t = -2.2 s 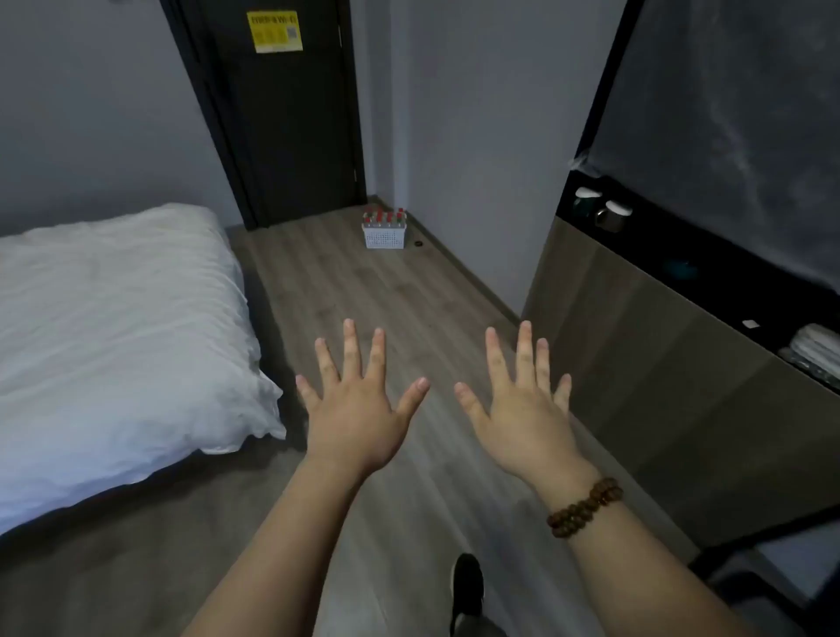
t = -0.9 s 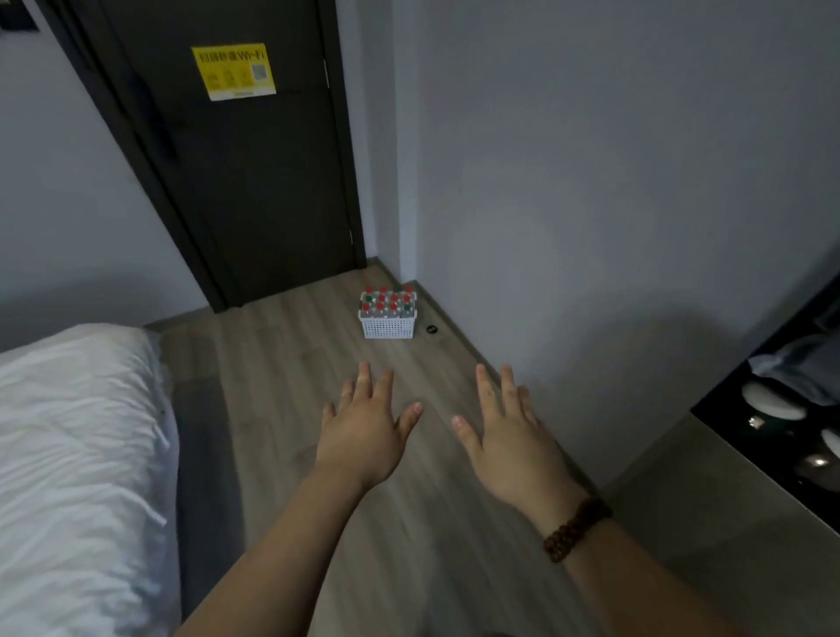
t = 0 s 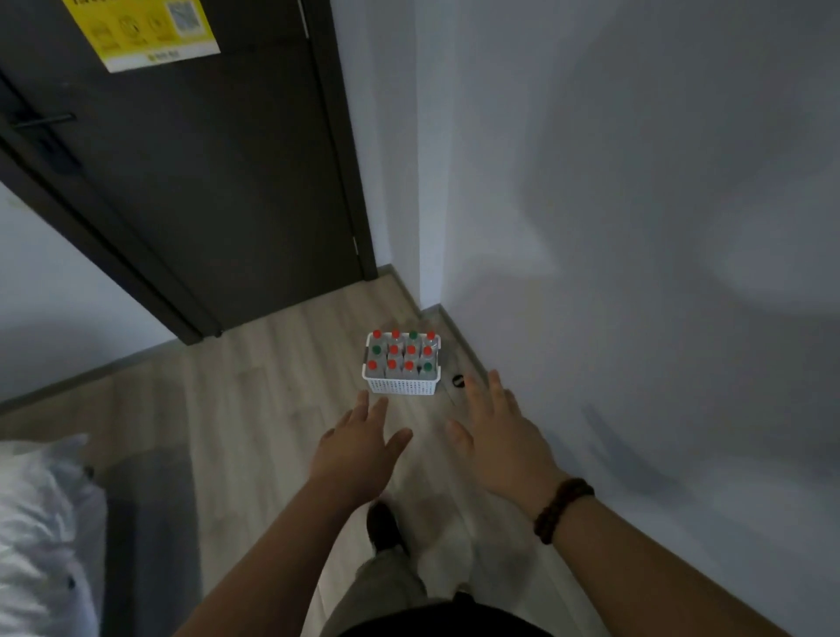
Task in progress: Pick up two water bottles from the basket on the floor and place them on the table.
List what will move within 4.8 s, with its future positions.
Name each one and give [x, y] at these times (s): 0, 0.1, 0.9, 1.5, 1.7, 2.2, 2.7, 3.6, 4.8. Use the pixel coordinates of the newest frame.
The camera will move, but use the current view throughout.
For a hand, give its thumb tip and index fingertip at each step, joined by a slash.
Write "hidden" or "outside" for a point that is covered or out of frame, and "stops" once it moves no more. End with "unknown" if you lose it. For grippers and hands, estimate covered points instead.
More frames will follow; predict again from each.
red-capped water bottle: [409, 370] [409, 370] [409, 370] [409, 370] [409, 370] [410, 365] [410, 360] [391, 262] outside
green-capped water bottle: [427, 372] [427, 372] [427, 372] [427, 372] [427, 372] [424, 375] [423, 364] [431, 265] outside
left hand: [409, 425]/[384, 392] [404, 389]/[384, 363] [375, 326]/[372, 326] [397, 361]/[396, 357] [402, 368]/[402, 359] [409, 372]/[407, 371] [405, 360]/[405, 356] [390, 257]/[387, 252] outside
right hand: [449, 416]/[468, 367] [440, 380]/[457, 340] [407, 327]/[417, 318] [416, 360]/[424, 352] [420, 369]/[427, 358] [424, 375]/[421, 365] [425, 363]/[424, 359] [430, 262]/[432, 252] outside

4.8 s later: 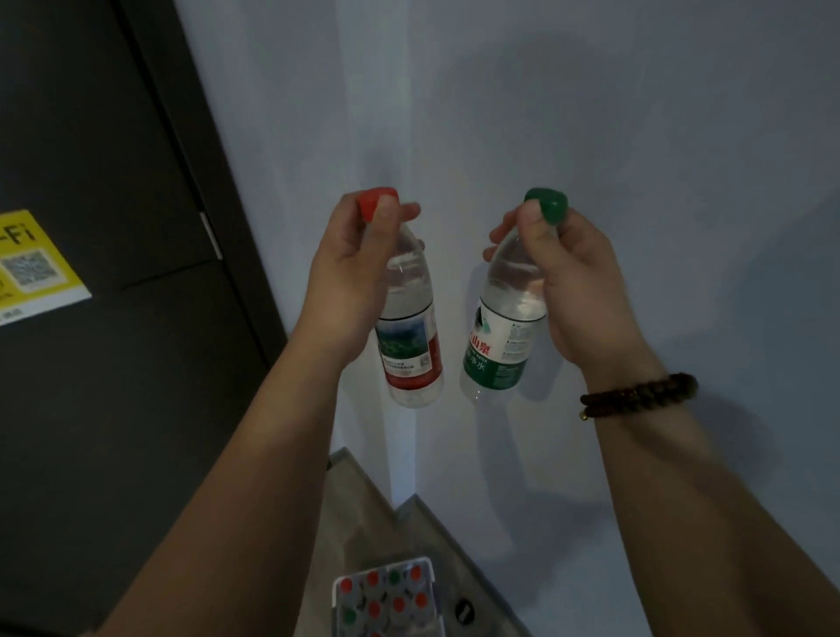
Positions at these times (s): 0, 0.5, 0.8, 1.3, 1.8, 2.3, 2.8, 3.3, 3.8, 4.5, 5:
red-capped water bottle: [404, 309] [455, 305] [566, 428] hidden hidden hidden hidden hidden hidden hidden hidden
green-capped water bottle: [509, 305] [564, 344] [701, 536] hidden hidden hidden hidden hidden hidden hidden hidden
left hand: [386, 196]/[401, 201] [489, 166]/[505, 250] [655, 271]/[647, 386] unknown
right hand: [522, 204]/[503, 231] [622, 194]/[570, 288] outside/[739, 455] unknown

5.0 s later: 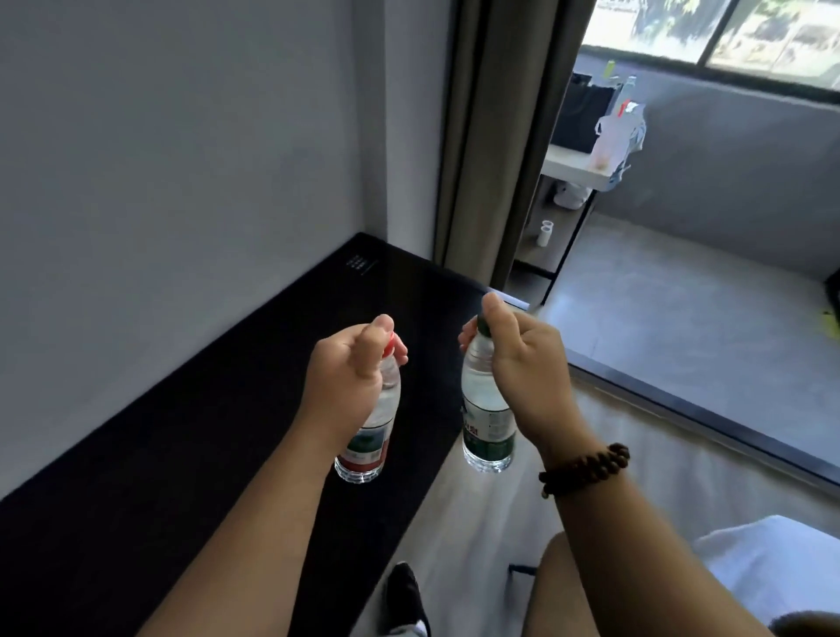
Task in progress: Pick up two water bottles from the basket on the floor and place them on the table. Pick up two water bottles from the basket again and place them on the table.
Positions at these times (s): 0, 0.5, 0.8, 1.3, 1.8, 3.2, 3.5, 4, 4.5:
red-capped water bottle: [371, 414] [377, 276] [394, 260] [432, 237] [437, 242] [427, 271] hidden hidden hidden
green-capped water bottle: [487, 401] [447, 291] [435, 265] [437, 253] [443, 248] [449, 270] hidden hidden hidden
left hand: [383, 316]/[399, 360] [394, 260]/[389, 261] [396, 254]/[373, 251] [417, 249]/[401, 246] [419, 255]/[403, 254] [307, 538]/[238, 591] outside unknown
right hand: [491, 296]/[465, 345] [443, 224]/[431, 265] [409, 250]/[413, 254] [417, 250]/[412, 251] [423, 247]/[417, 247] [295, 426]/[265, 408] outside outside unknown

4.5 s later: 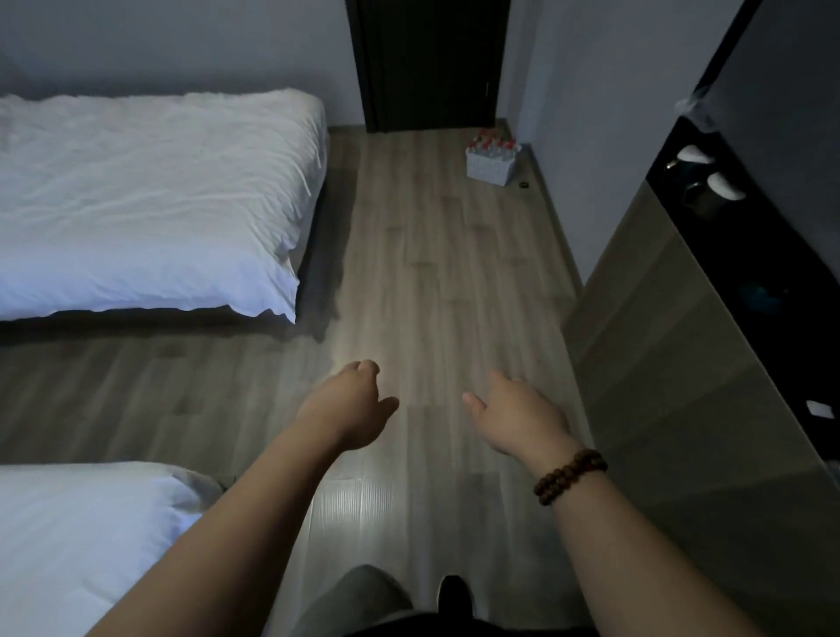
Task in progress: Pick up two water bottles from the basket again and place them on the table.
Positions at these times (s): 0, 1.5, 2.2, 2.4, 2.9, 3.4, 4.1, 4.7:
red-capped water bottle: hidden [474, 151] [474, 151] [474, 151] [474, 151] [474, 151] [474, 153] [478, 133]
left hand: [393, 397]/[371, 368] [413, 62]/[408, 63] [448, 31]/[446, 34] [461, 40]/[458, 43] [472, 64]/[471, 69] [473, 120]/[476, 123] [475, 152]/[480, 152] [478, 132]/[482, 132]
right hand: [468, 390]/[491, 385] [444, 61]/[456, 69] [471, 29]/[478, 36] [483, 37]/[489, 40] [494, 61]/[500, 66] [486, 121]/[492, 124] [480, 153]/[484, 153] [485, 135]/[489, 137]

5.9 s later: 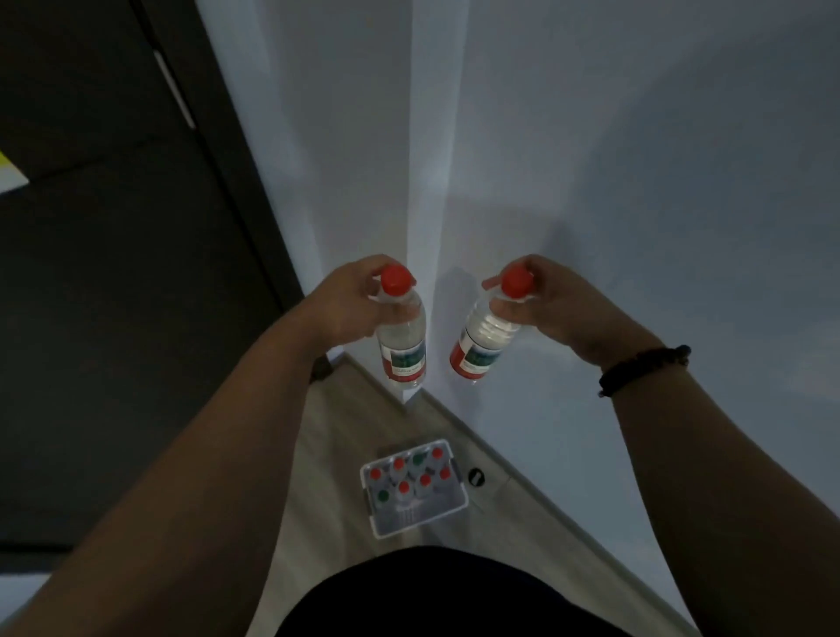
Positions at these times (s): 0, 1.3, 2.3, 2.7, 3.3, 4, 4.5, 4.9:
red-capped water bottle: [402, 331] [704, 346] hidden hidden hidden hidden hidden hidden
red-capped water bottle: [488, 330] outside hidden hidden hidden hidden hidden hidden
left hand: [420, 309]/[419, 280] outside/[796, 302] unknown
right hand: [489, 309]/[498, 285] outside unknown

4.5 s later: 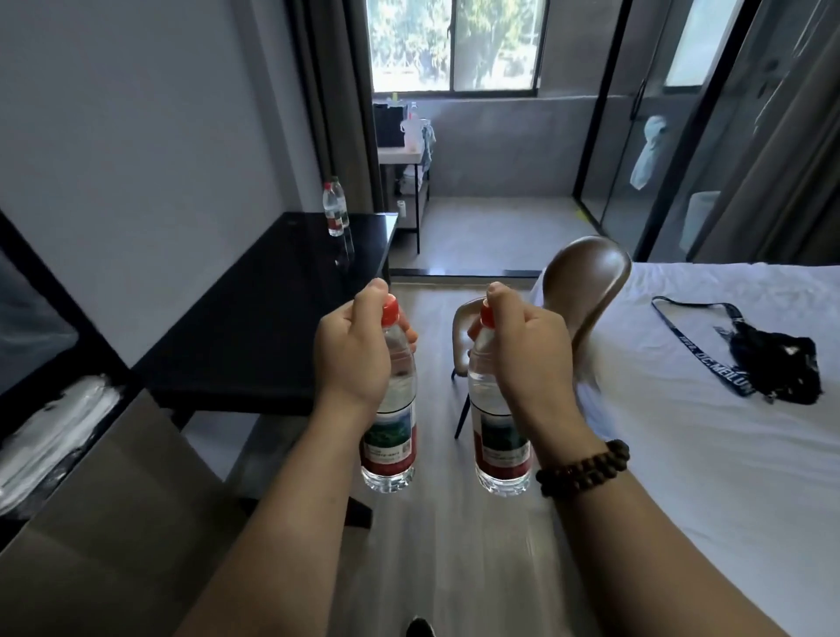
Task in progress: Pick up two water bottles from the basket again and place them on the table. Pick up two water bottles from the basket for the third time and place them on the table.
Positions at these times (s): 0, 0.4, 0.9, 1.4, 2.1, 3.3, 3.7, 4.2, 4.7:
red-capped water bottle: [391, 398] [388, 259] [383, 185] [340, 182] [324, 189] [350, 201] [347, 201] [347, 201] hidden
red-capped water bottle: [497, 402] [450, 254] [422, 172] [374, 170] [344, 178] [357, 190] [357, 192] [357, 192] hidden
left hand: [378, 285]/[403, 331] [383, 193]/[398, 224] [372, 144]/[385, 170] [340, 163]/[338, 168] [327, 177]/[317, 178] [350, 196]/[343, 194] [348, 187]/[329, 189] [313, 221]/[303, 228] [341, 298]/[339, 316]
right hand: [496, 283]/[471, 336] [452, 191]/[440, 223] [412, 133]/[412, 162] [356, 158]/[361, 164] [332, 174]/[338, 179] [350, 191]/[341, 189] [338, 176]/[333, 176] [312, 199]/[303, 202] [318, 272]/[304, 282]

